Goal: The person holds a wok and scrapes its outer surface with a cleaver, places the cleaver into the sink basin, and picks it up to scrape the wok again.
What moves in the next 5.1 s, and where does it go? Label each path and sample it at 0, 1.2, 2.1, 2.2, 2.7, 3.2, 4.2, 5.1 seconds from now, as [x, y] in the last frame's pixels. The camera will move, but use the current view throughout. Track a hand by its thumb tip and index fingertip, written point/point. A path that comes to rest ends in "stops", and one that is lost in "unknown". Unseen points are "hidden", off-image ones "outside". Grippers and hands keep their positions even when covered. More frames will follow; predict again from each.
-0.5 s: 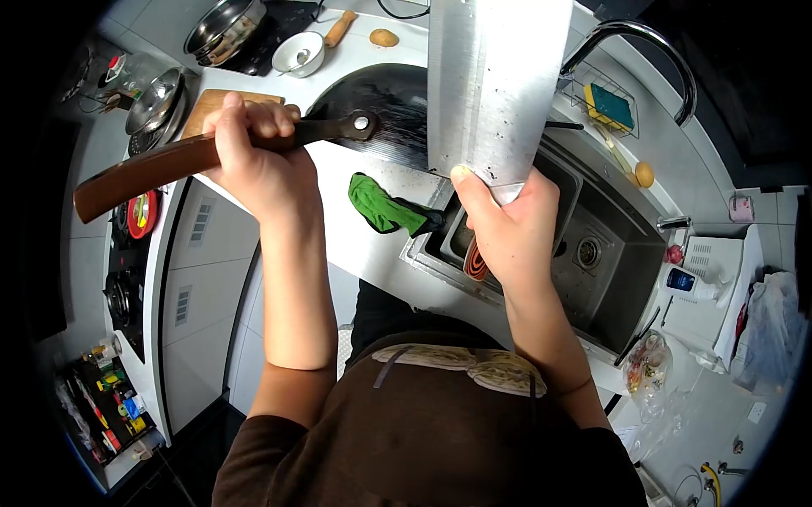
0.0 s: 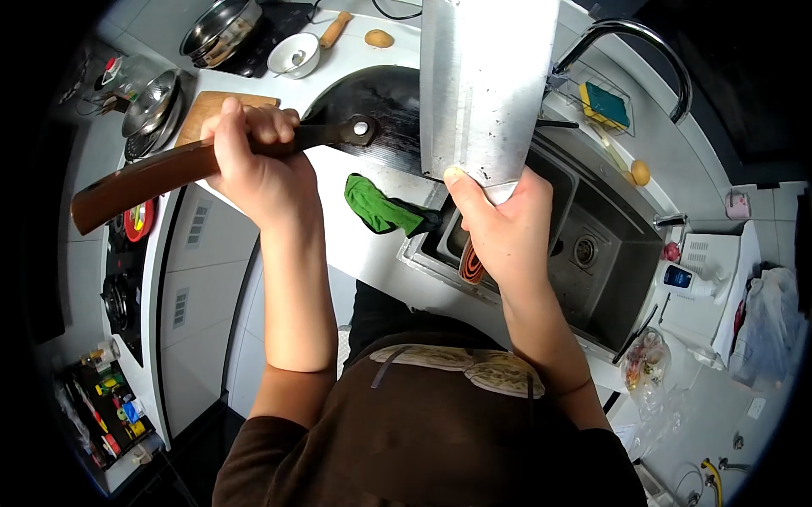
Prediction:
black wok with wooden handle: [388, 119] [383, 116] [369, 113] [365, 111] [364, 100] [410, 125] [389, 123] [387, 121]
steel cleaver: [483, 101] [464, 100] [452, 97] [451, 99] [435, 81] [606, 126] [494, 113] [488, 113]
left hand: [229, 103]/[247, 133] [233, 111]/[250, 141] [234, 110]/[245, 132] [233, 109]/[245, 132] [242, 90]/[250, 118] [216, 104]/[232, 131] [205, 115]/[221, 146] [209, 114]/[222, 143]
right hand: [455, 177]/[461, 169] [452, 176]/[455, 163] [442, 181]/[453, 170] [443, 186]/[455, 174] [443, 178]/[465, 175] [558, 192]/[562, 189] [473, 167]/[475, 152] [469, 174]/[470, 156]

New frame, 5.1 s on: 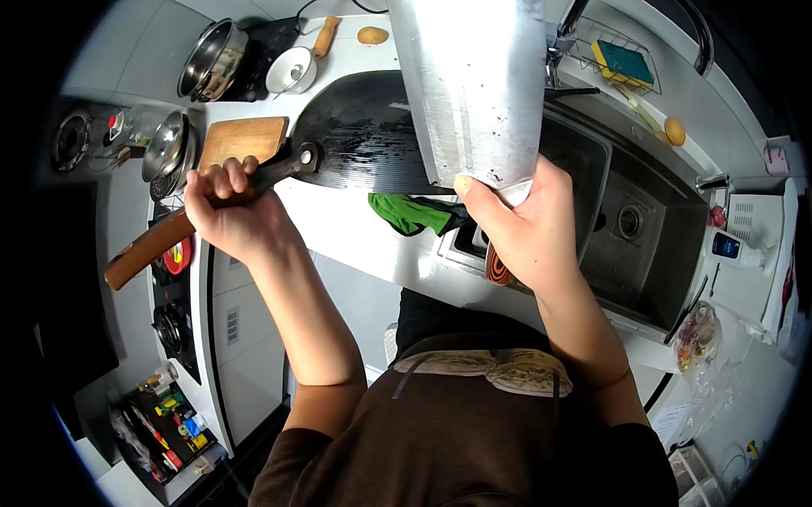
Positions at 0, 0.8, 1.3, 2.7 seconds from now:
steel cleaver: [476, 104] [482, 101] [469, 104] [530, 92]
right hand: [466, 180]/[466, 157] [470, 179]/[469, 156] [459, 186]/[461, 163] [513, 189]/[521, 171]

